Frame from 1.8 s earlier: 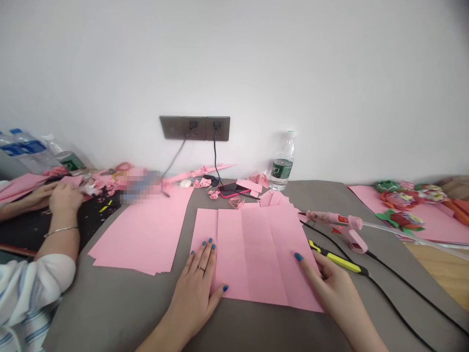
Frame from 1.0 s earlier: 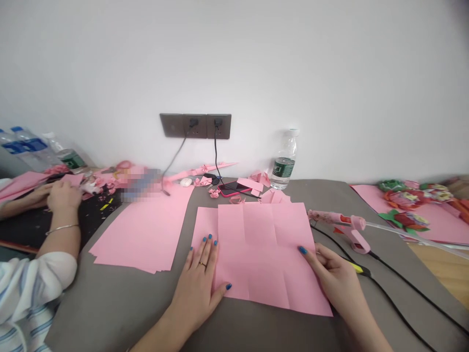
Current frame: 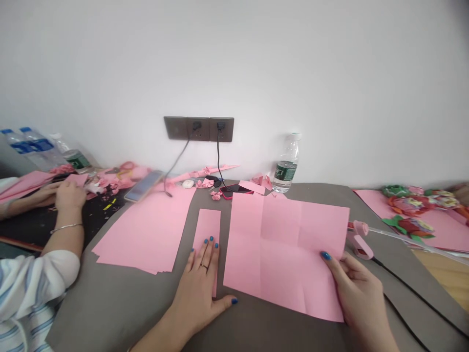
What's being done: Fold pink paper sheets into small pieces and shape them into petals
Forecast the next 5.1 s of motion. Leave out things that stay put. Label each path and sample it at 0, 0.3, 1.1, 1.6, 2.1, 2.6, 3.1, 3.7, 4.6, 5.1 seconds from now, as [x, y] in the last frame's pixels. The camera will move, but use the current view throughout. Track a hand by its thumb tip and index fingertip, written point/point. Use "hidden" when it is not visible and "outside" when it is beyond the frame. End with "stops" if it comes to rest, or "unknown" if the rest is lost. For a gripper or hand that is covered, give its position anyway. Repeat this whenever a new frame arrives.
creased pink paper sheet: [284, 252] [286, 250] [275, 300] [270, 296] [243, 301] [223, 297] [220, 296] [223, 297] [238, 291] [252, 281]
left hand: [231, 293]/[220, 245] [226, 290]/[220, 247] [237, 261]/[236, 233] [236, 261]/[237, 237] [241, 259]/[244, 238] [220, 240]/[224, 222] [228, 253]/[241, 236] [219, 244]/[225, 225] [219, 238]/[219, 215] [224, 226]/[217, 204]
right hand: [316, 252]/[314, 255] [321, 250]/[315, 250] [300, 268]/[298, 275] [291, 262]/[302, 266] [266, 254]/[268, 257] [239, 317]/[237, 269] [236, 274]/[232, 246] [277, 330]/[256, 302] [292, 306]/[294, 325] [316, 253]/[287, 250]

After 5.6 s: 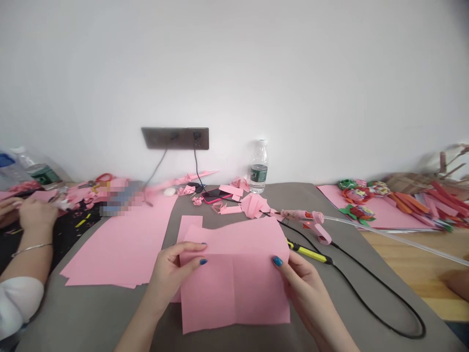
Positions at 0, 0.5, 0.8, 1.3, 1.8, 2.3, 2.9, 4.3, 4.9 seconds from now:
creased pink paper sheet: [234, 274] [236, 277] [228, 308] [225, 289] [210, 343] [213, 309] [195, 273] [214, 272] [215, 279]
left hand: [203, 256]/[203, 247] [201, 270]/[217, 266] [203, 281]/[218, 278] [164, 296]/[180, 286] [204, 312]/[219, 322] [207, 285]/[226, 277] [201, 267]/[207, 246] [210, 249]/[216, 228] [211, 247]/[216, 227]
right hand: [274, 256]/[264, 252] [252, 267]/[248, 256] [232, 274]/[228, 290] [288, 262]/[286, 265] [218, 327]/[197, 317] [215, 280]/[203, 278] [211, 273]/[208, 275] [232, 227]/[235, 235] [230, 227]/[231, 231]

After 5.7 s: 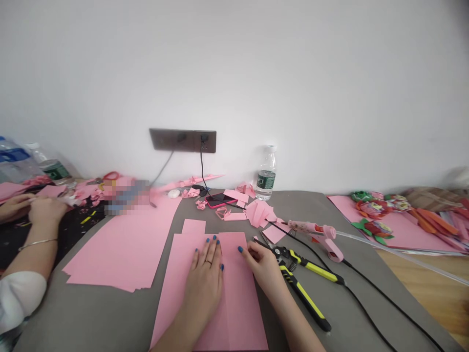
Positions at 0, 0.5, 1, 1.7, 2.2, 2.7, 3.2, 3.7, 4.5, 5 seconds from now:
creased pink paper sheet: [214, 293] [214, 293] [213, 293] [211, 290] [210, 291] [210, 291] [210, 290] [231, 271] [239, 310] [231, 294]
left hand: [216, 264]/[221, 245] [217, 264]/[222, 245] [214, 267]/[221, 246] [224, 290]/[225, 259] [224, 289]/[225, 258] [221, 290]/[224, 260] [219, 289]/[206, 254] unknown
right hand: [239, 248]/[244, 259] [239, 252]/[241, 263] [240, 255]/[241, 260] [237, 248]/[239, 255] [239, 247]/[237, 254] [240, 251]/[239, 253] [242, 279]/[236, 268] [267, 270]/[280, 246] [245, 294]/[236, 310] [264, 281]/[257, 285]

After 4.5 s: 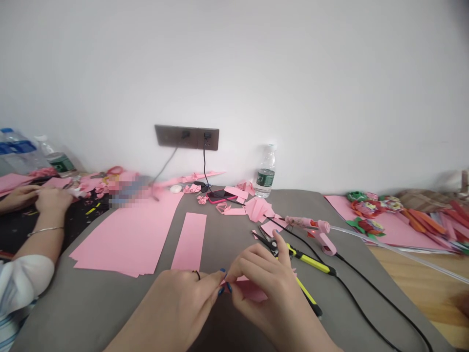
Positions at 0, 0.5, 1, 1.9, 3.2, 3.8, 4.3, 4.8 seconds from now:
creased pink paper sheet: [238, 288] [231, 275] [235, 300] [255, 273] [234, 295] [233, 289] [234, 284] [235, 284]
left hand: [211, 282]/[217, 299] [202, 279]/[217, 280] [211, 287]/[206, 309] unknown
right hand: [244, 274]/[236, 287] [261, 265]/[254, 268] [244, 281]/[238, 291] [280, 262]/[275, 273] [234, 238]/[229, 232] [225, 245]/[226, 247] stops

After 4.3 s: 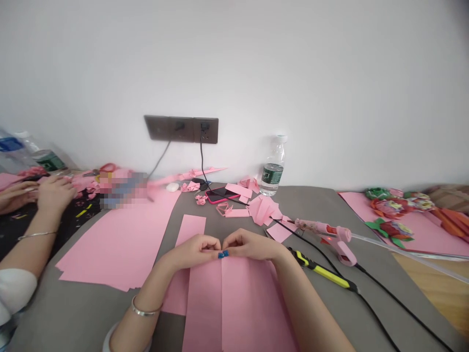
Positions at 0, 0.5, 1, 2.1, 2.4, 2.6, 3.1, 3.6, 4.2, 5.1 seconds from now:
creased pink paper sheet: [236, 305] [237, 305] [227, 300] [221, 290] [219, 289] [219, 290] [214, 286] [219, 251] [233, 254] [234, 241]
pink paper strip: hidden hidden hidden hidden hidden hidden hidden hidden [187, 254] [192, 230]
left hand: [226, 256]/[213, 258] [223, 253]/[215, 262] [213, 241]/[210, 239] [207, 234]/[209, 229] [204, 232]/[204, 239] [200, 230]/[189, 242] [196, 231]/[191, 233] [185, 218]/[186, 218] [186, 216]/[188, 225] [191, 222]/[195, 221]
right hand: [224, 254]/[226, 261] [223, 253]/[225, 260] [226, 243]/[229, 252] [227, 232]/[233, 241] [227, 235]/[240, 245] [227, 236]/[239, 247] [229, 230]/[236, 244] [256, 211]/[253, 220] [254, 209]/[249, 222] [263, 207]/[253, 214]

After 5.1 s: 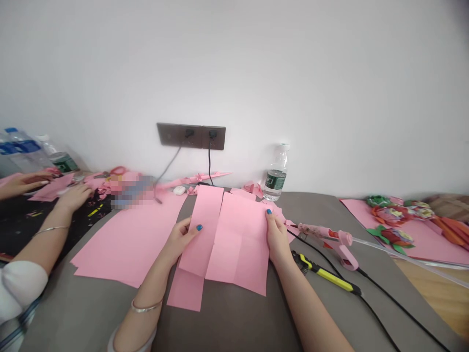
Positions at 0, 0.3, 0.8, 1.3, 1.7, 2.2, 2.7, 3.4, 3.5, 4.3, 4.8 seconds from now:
creased pink paper sheet: [240, 242] [225, 235] [224, 229] [233, 220] [240, 217] [234, 231] [232, 231] [232, 228] [230, 231] [235, 238] [232, 247]
pink paper strip: [202, 230] [190, 217] [186, 214] [191, 216] [184, 213] [188, 211] [187, 226] [185, 233] stops
left hand: [200, 223]/[203, 222] [190, 214]/[192, 210] [186, 213]/[187, 209] [189, 215]/[192, 211] [179, 211]/[182, 210] [185, 212]/[182, 204] [180, 220]/[186, 214] [215, 233]/[218, 217] [217, 230]/[218, 215] [218, 234]/[227, 226] [220, 237]/[214, 241]
right hand: [268, 210]/[258, 217] [246, 220]/[243, 222] [242, 228]/[234, 218] [251, 216]/[251, 224] [256, 215]/[254, 220] [260, 213]/[258, 210] [250, 219]/[252, 214] [253, 220]/[257, 211] [250, 222]/[249, 212] [233, 234]/[229, 229] [268, 215]/[250, 214]

